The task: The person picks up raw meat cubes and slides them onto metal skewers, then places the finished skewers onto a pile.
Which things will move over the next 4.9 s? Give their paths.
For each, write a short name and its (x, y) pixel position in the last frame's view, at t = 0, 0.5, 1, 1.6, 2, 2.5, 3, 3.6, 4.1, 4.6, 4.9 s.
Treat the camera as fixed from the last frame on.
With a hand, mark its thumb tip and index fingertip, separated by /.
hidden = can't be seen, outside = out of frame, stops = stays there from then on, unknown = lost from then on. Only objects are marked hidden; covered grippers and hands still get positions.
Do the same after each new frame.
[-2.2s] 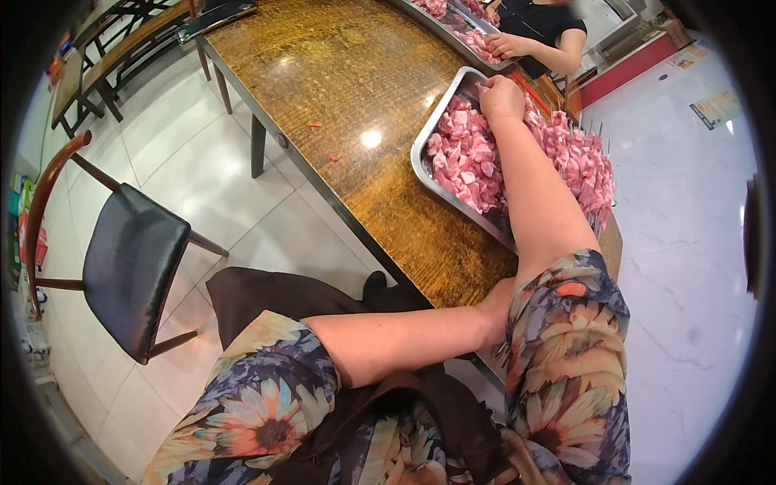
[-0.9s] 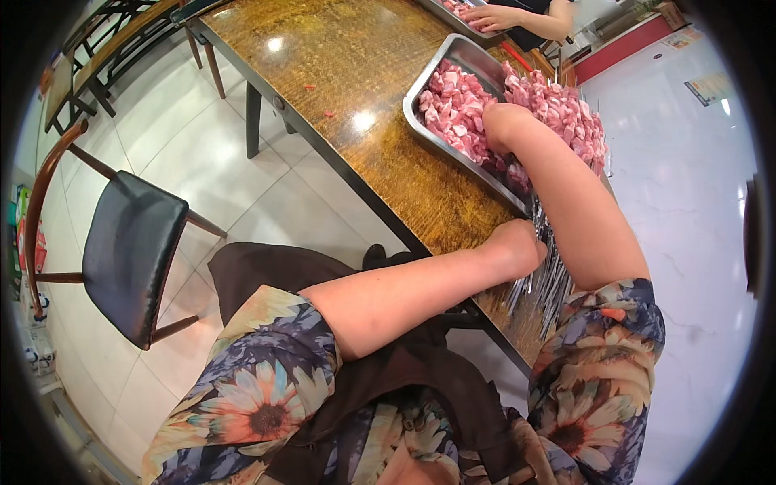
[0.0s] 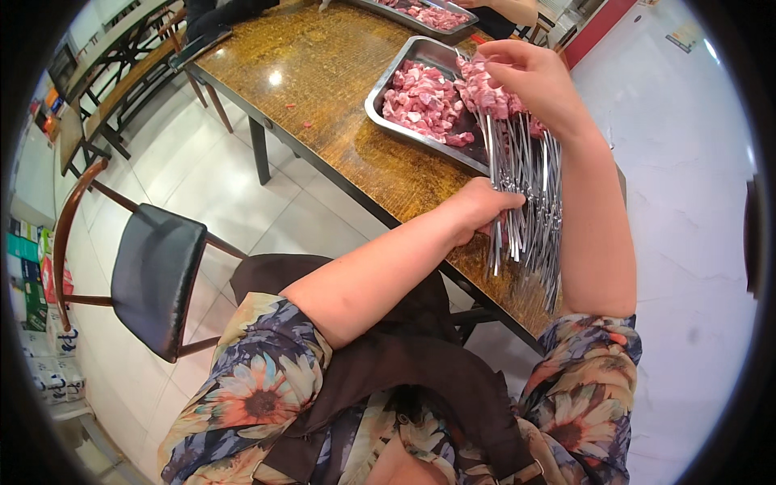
bunch of meat-loaded skewers: (495, 152) (470, 140) (470, 140) (470, 140) (470, 140) (470, 140) (470, 140) (470, 140) (470, 140) (484, 114) (495, 116)
bunch of five flat metal skewers: hidden (549, 245) (547, 238) (567, 223) (581, 197) (346, 208) (258, 207) (266, 200) (279, 194) stops
left hand: (522, 201)/(520, 208) (478, 176)/(471, 189) (441, 168)/(437, 168) (407, 204)/(408, 200) (428, 211)/(432, 211) (369, 282)/(371, 296) (294, 257)/(312, 260) (273, 241)/(287, 234) (289, 241)/(297, 234) (290, 245)/(297, 232) (279, 250)/(290, 240)
right hand: (493, 70)/(485, 51) (597, 158)/(592, 150) (532, 208)/(543, 207) (563, 191)/(565, 202) (574, 166)/(573, 171) (361, 189)/(360, 184) (275, 189)/(274, 200) (264, 189)/(262, 193) (353, 121)/(346, 120) (457, 111)/(455, 99) (462, 110)/(467, 99)

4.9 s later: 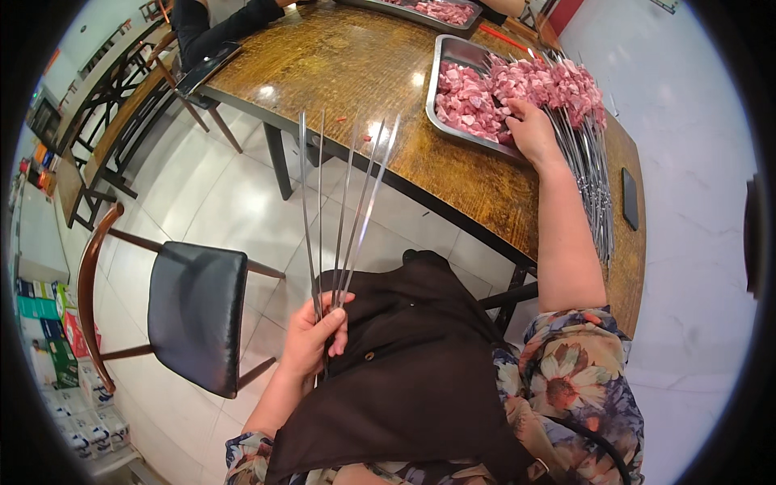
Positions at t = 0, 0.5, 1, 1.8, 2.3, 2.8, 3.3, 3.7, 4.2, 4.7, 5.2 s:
bunch of meat-loaded skewers: (543, 121) (549, 141) stops
bunch of five flat metal skewers: (332, 249) (341, 226) (325, 243) (355, 255) (353, 254) (360, 227) (391, 210) (391, 202) (389, 205) (389, 202) (384, 198)
raw meat cube with fat: hidden hidden hidden hidden (502, 130) (487, 70) (485, 70) (479, 79) (477, 75) (481, 69) (458, 83)
left hand: (340, 311)/(348, 296) (337, 302)/(342, 286) (351, 316)/(349, 305) (375, 323)/(373, 315) (374, 325)/(372, 317) (375, 304)/(372, 296) (404, 281)/(402, 275) (407, 269)/(406, 265) (405, 267)/(406, 263) (407, 265)/(408, 263) (403, 261)/(403, 257)
right hand: (509, 116)/(509, 102) (385, 178)/(381, 185) (389, 157)/(398, 169) (505, 108)/(509, 113) (502, 130)/(508, 137) (499, 65)/(485, 66) (496, 69)/(479, 72) (485, 72)/(472, 75) (481, 72)/(468, 78) (483, 69)/(469, 73) (468, 75)/(454, 81)

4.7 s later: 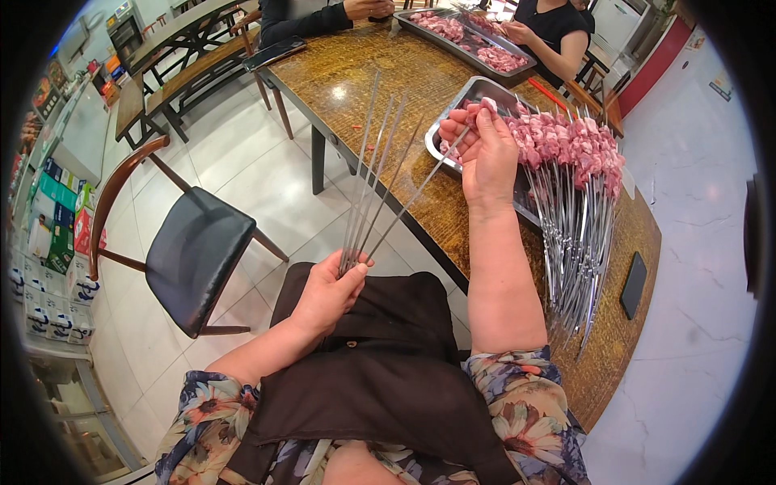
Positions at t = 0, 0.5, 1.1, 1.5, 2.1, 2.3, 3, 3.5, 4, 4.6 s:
bunch of five flat metal skewers: (370, 206) (367, 202) (371, 204) (374, 202) (377, 198) (379, 186) (362, 201) stops
raw meat cube with fat: (484, 109) (462, 118) (464, 127) (466, 131) (462, 130) (461, 126) (451, 138) (446, 135) (449, 140) (450, 141)
left hand: (366, 266)/(370, 266) (364, 261)/(367, 259) (363, 262)/(367, 257) (364, 264)/(368, 259) (373, 259)/(377, 255) (374, 249)/(377, 244) (356, 261)/(361, 257) stops
right hand: (487, 109)/(472, 111) (473, 113)/(458, 116) (483, 108)/(461, 111) (483, 109)/(464, 115) (478, 111)/(459, 114) (480, 110)/(455, 112) (491, 108)/(483, 104) (478, 110)/(468, 103) (484, 111)/(476, 92) (481, 109)/(466, 102)

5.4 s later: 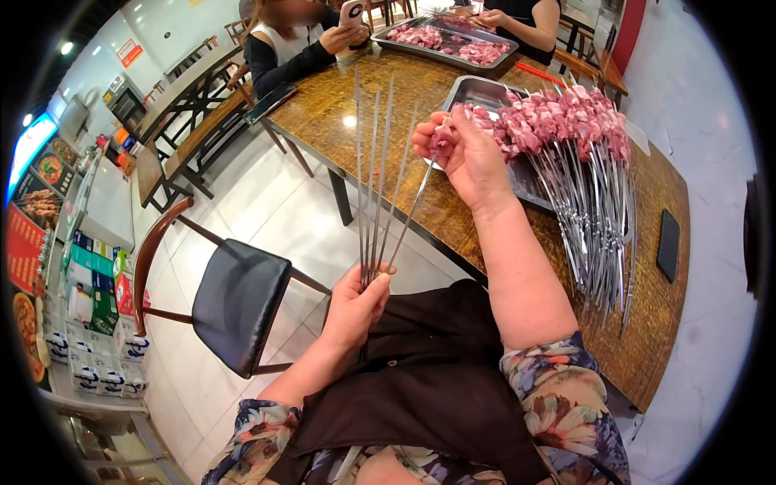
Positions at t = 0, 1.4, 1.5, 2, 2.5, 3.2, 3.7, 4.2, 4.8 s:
bunch of five flat metal skewers: (377, 216) (362, 222) (363, 222) (365, 225) (367, 225) (369, 225) (362, 229) (354, 227) (358, 223)
raw meat cube with fat: (441, 143) (426, 146) (431, 149) (433, 153) (433, 150) (421, 149) (408, 143) (400, 153) (402, 150)
left hand: (387, 277)/(391, 272) (368, 282)/(373, 275) stops
right hand: (462, 109)/(438, 117) (455, 121)/(446, 115) (458, 119)/(448, 113) (465, 109)/(446, 108) (459, 111)/(441, 112) (435, 121)/(418, 133) (492, 121)/(493, 125) (492, 134)/(500, 148) (471, 116)/(485, 108)

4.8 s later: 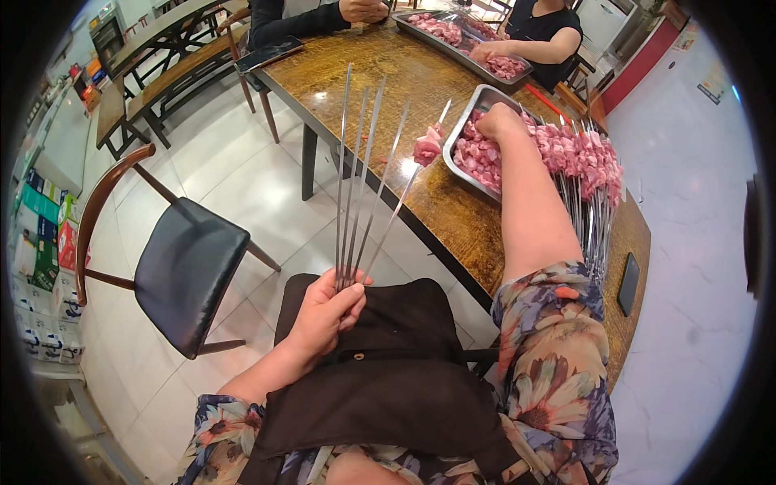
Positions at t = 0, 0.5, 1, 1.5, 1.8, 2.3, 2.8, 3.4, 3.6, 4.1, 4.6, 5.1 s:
bunch of five flat metal skewers: (360, 212) (375, 218) (374, 231) (371, 228) (374, 229) (371, 228) (383, 225) (385, 226) (381, 222) (383, 212) (387, 207) (378, 192)
raw meat cube with fat: (428, 147) (450, 161) (450, 167) (447, 167) (448, 168) (442, 168) (456, 177) (453, 172) (449, 167) (449, 155) (451, 147) (450, 130)
raw meat cube with fat: hidden hidden hidden hidden hidden (492, 157) (494, 137) (474, 122) (464, 123) (463, 120) (457, 130) (458, 113)
left hand: (359, 286)/(366, 280) (372, 292)/(378, 287) (374, 297)/(379, 292) (372, 296)/(379, 292) (373, 295)/(378, 290) (371, 294)/(376, 290) (377, 296)/(381, 291) (380, 287)/(384, 282) (378, 284)/(382, 279) (382, 275)/(386, 270) (389, 267)/(393, 263) (377, 259)/(381, 252)
right hand: (481, 126)/(494, 122) (511, 122)/(512, 104) (508, 152)/(510, 139) (535, 116)/(525, 114) (513, 121)/(511, 112) (483, 151)/(499, 158) (509, 124)/(503, 124) (489, 121)/(485, 109) (480, 120)/(474, 110) (477, 115)/(461, 114) (466, 120)/(456, 124) (479, 109)/(451, 142)

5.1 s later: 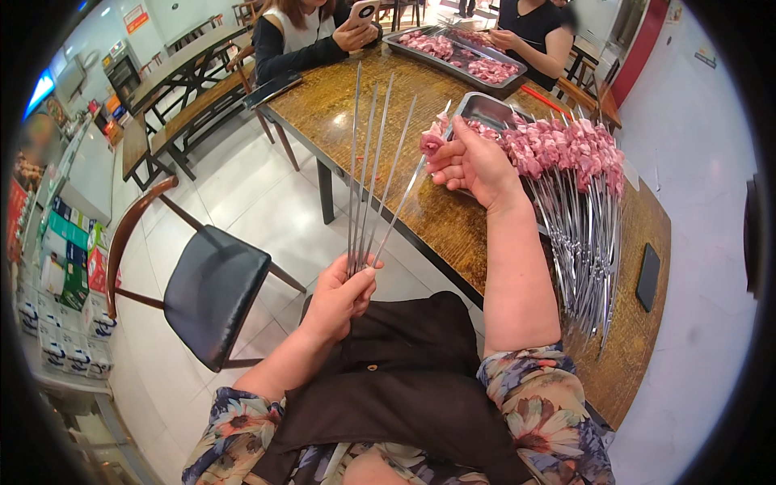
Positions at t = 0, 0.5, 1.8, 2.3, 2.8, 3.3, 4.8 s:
bunch of five flat metal skewers: (370, 209) (371, 224) (368, 224) (365, 222) (364, 219) (367, 223) (378, 224)
raw meat cube with fat: (430, 143) (435, 175) (432, 170) (428, 162) (431, 159) (435, 172) (440, 171)
raw meat cube with fat: (439, 126) (445, 157) (443, 152) (441, 145) (443, 141) (453, 151) (453, 149)
left hand: (372, 270)/(377, 263) (367, 290)/(372, 283) (367, 286)/(370, 280) (366, 280)/(372, 274) (365, 279)/(370, 273) (365, 285)/(370, 280) (377, 282)/(380, 277)
right hand: (458, 119)/(437, 155) (486, 125)/(461, 132) (466, 117)/(453, 122) (452, 119)/(436, 126) (462, 113)/(439, 118) (479, 113)/(469, 99) (464, 115)/(447, 130)

